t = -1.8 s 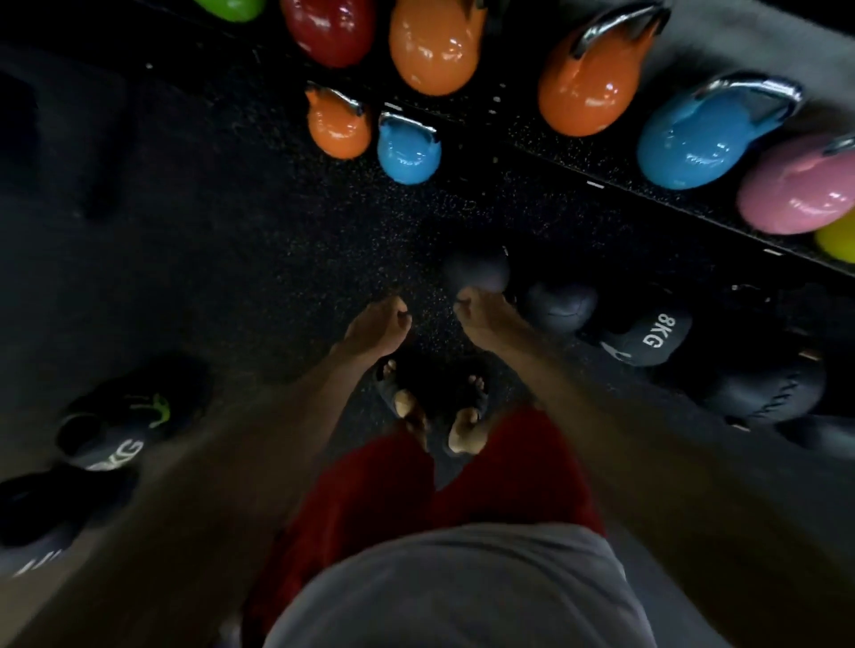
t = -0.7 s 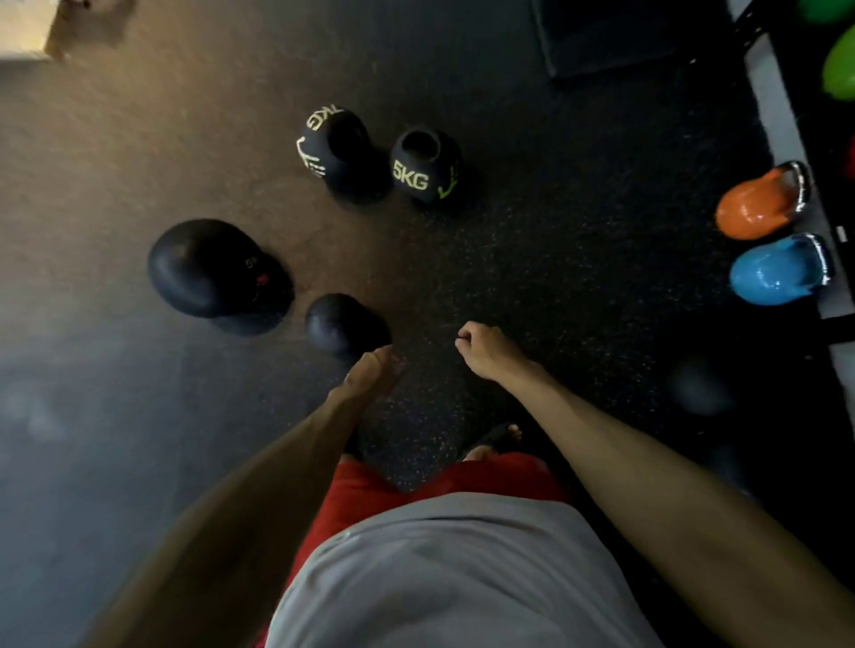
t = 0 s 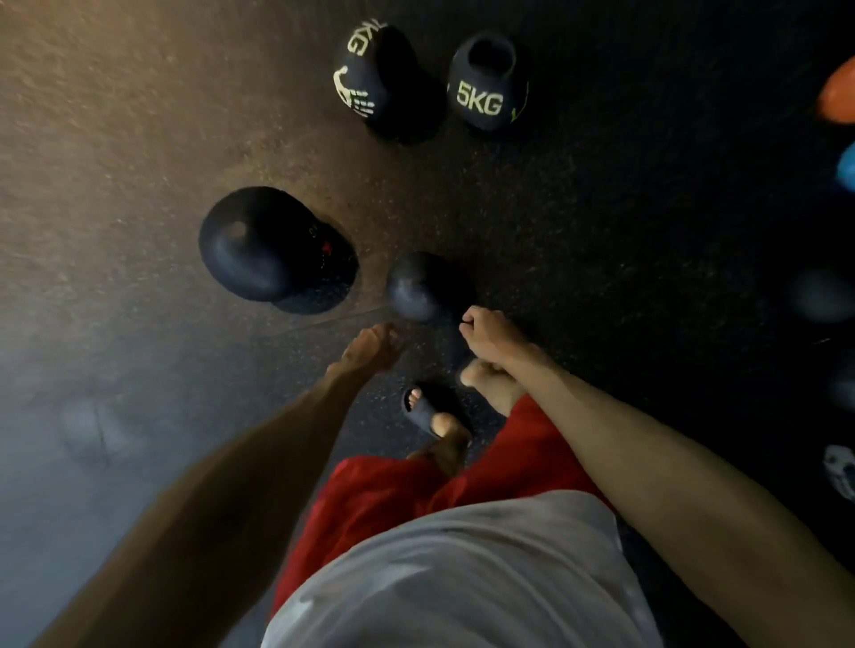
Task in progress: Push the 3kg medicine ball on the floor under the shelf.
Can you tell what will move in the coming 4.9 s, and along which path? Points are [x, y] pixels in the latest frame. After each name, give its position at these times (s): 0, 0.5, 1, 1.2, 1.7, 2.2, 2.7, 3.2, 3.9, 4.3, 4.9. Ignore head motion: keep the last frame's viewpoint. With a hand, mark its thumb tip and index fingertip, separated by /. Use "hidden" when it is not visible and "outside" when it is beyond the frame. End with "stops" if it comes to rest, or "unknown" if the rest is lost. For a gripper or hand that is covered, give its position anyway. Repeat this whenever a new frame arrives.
small plain black medicine ball (3kg): [419, 286] [419, 286] [422, 279] [444, 280] [481, 265] [520, 252] [550, 242] [590, 235] [649, 220] [687, 210] [735, 214]
left hand: [399, 338]/[395, 336] [393, 295]/[391, 291] [392, 282]/[401, 264] [406, 287]/[421, 261] [482, 263]/[488, 231] [517, 248]/[529, 224] [564, 234]/[567, 213] [590, 231]/[599, 204] [660, 213]/[672, 195] [698, 211]/[707, 192] [739, 209]/[745, 184]
right hand: [460, 323]/[466, 322] [425, 297]/[431, 296] [397, 287]/[440, 286] [438, 276]/[480, 280] [483, 271]/[506, 274] [519, 256]/[547, 271] [541, 237]/[573, 249] [615, 226]/[624, 247] [657, 221]/[671, 247] [694, 209]/[706, 235] [767, 224]/[753, 251]

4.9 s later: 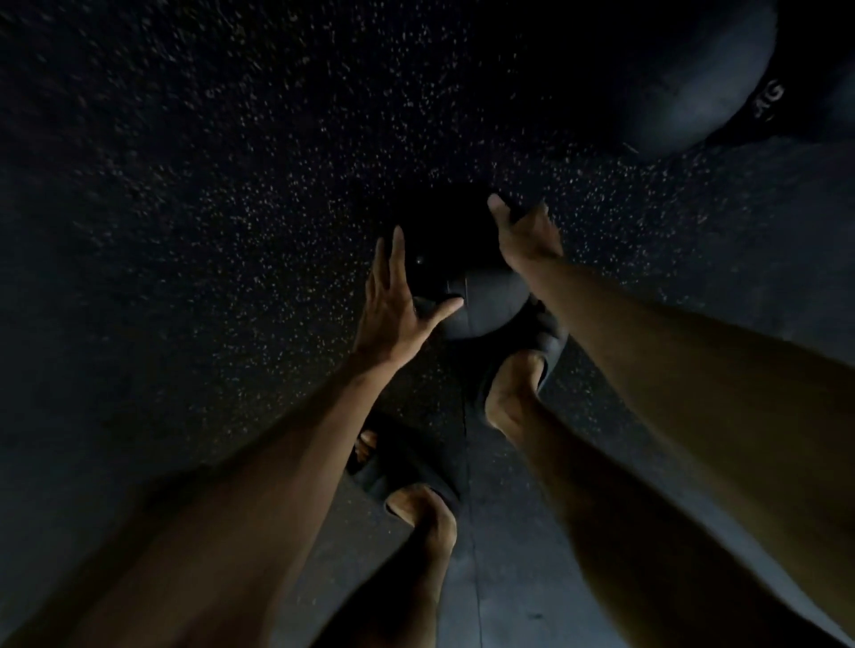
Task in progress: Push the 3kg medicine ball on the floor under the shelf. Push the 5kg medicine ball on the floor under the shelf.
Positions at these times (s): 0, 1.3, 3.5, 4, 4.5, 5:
small plain black medicine ball (3kg): [464, 271] [499, 77] [491, 122] stops
black 5KG medicine ball with handles and green print: [141, 631] [141, 631] [141, 631] [141, 631] [139, 631] [153, 601]
left hand: [465, 293]/[398, 231] outside unknown
right hand: [497, 195]/[536, 206] [532, 53]/outside outside outside outside outside/[63, 628]

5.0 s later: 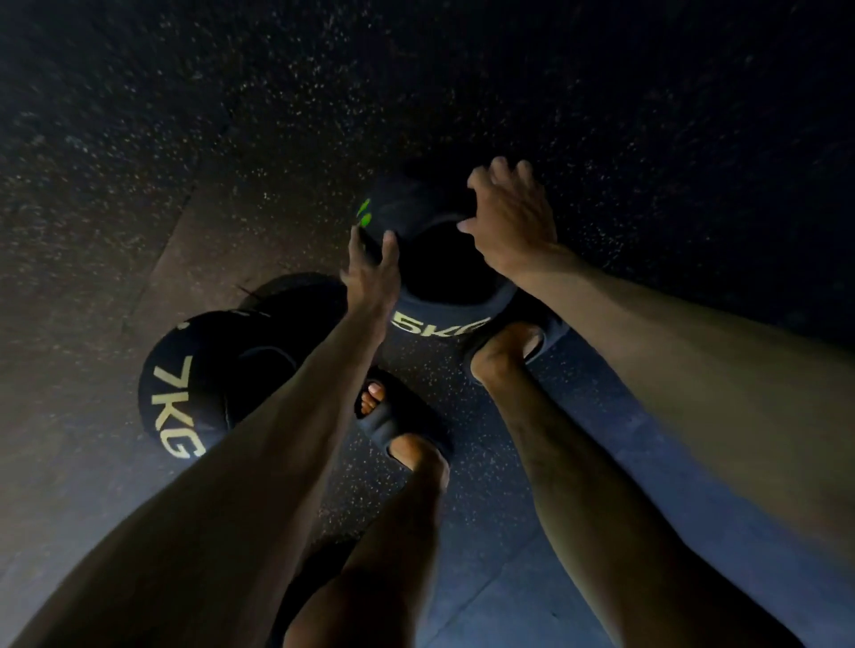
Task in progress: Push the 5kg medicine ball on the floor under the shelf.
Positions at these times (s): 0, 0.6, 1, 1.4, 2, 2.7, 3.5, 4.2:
black 5KG medicine ball with handles and green print: [441, 249] [542, 178] [631, 166] [747, 99] outside outside outside outside
left hand: [400, 225]/[369, 218] [550, 179]/[533, 105] [666, 173]/[655, 69] [833, 34]/outside outside outside outside outside
right hand: [468, 222]/[485, 184] [564, 206]/[563, 242] [738, 185]/[696, 221] [755, 112]/[826, 125] outside outside outside outside

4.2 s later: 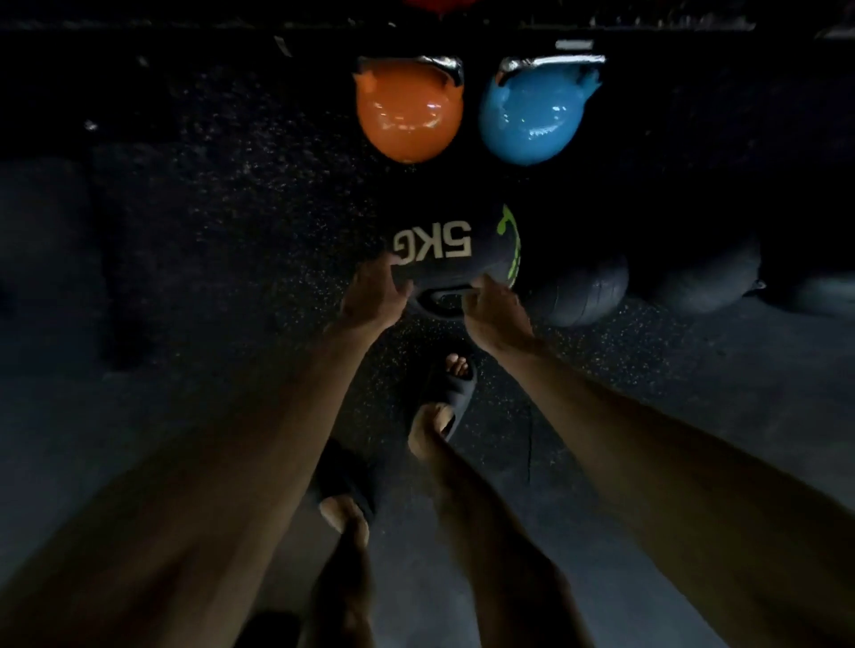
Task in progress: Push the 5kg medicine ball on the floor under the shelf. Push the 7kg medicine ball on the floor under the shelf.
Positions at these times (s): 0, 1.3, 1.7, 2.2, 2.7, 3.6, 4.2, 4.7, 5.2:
black 7KG medicine ball with handles and pale yellow print: outside outside outside outside outside outside outside [264, 597] [289, 549]
left hand: [405, 283]/[392, 261] outside outside unknown
right hand: [465, 295]/[467, 287] outside outside outside outside outside outside [270, 628]/[299, 602] [254, 597]/[297, 564]

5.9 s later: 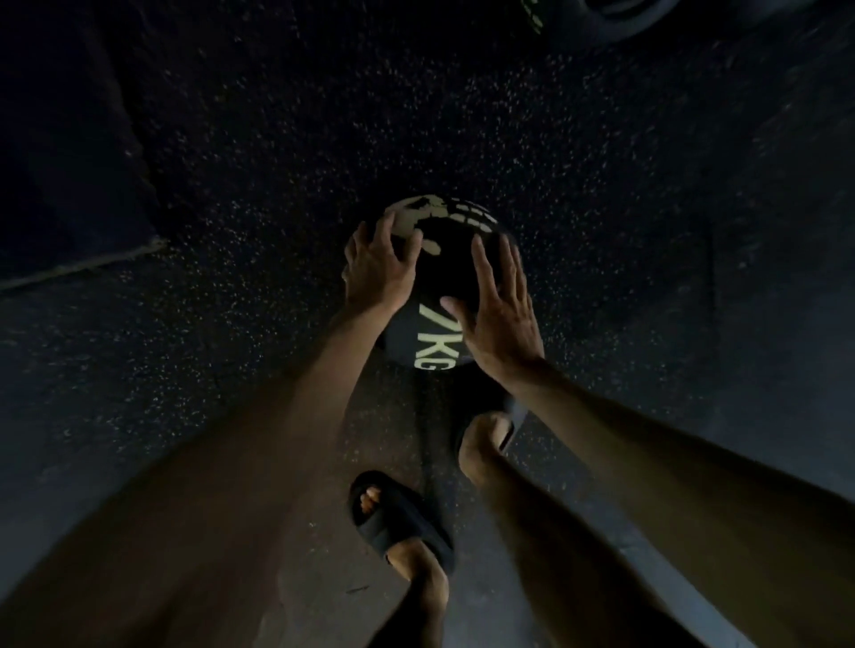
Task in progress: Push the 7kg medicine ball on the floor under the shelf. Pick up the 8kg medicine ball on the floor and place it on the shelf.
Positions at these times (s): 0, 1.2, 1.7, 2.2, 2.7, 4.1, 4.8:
black 7KG medicine ball with handles and pale yellow print: [441, 283] [444, 73] [427, 9] [427, 18] [427, 18] hidden hidden
left hand: [415, 234]/[388, 210] outside outside outside unknown
right hand: [444, 297]/[482, 240] outside outside outside unknown

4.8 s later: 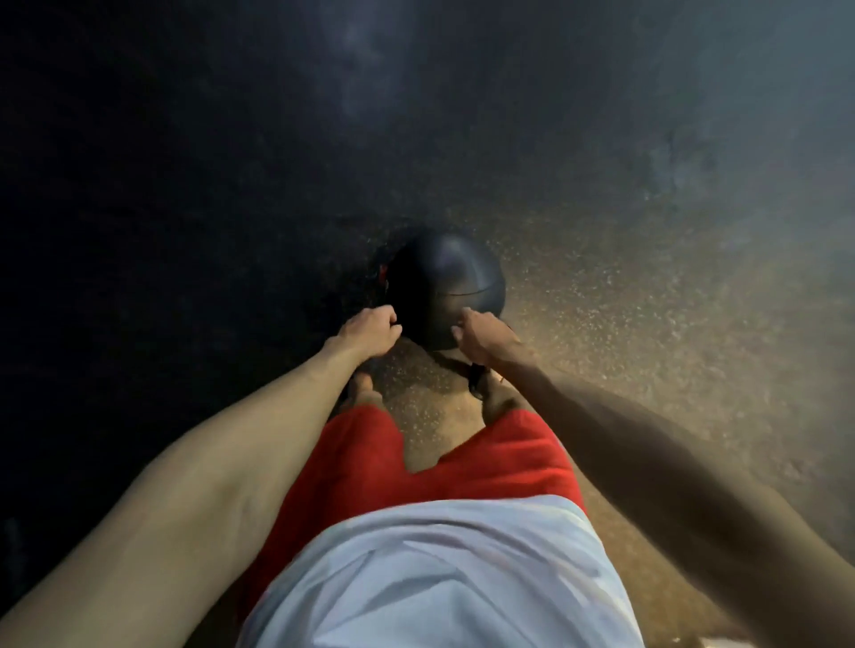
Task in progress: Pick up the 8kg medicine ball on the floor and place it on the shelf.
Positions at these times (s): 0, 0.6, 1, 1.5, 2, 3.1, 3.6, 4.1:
large black 8KG medicine ball with red tabs: [445, 289] [445, 289] [440, 284] [398, 304] [363, 323] [264, 367] [210, 381] [139, 395]
left hand: [402, 327]/[397, 322] [443, 289]/[428, 273] [439, 293]/[421, 270] [356, 315]/[345, 308] [360, 317]/[338, 291] [279, 388]/[244, 415] [164, 439]/[171, 450] [123, 413]/[102, 443]
right hand: [456, 328]/[465, 328] [487, 274]/[494, 267] [477, 265]/[491, 262] [393, 336]/[402, 308] [356, 386]/[352, 378] [234, 387]/[209, 384] [218, 382]/[176, 371] [104, 394]/[77, 378]

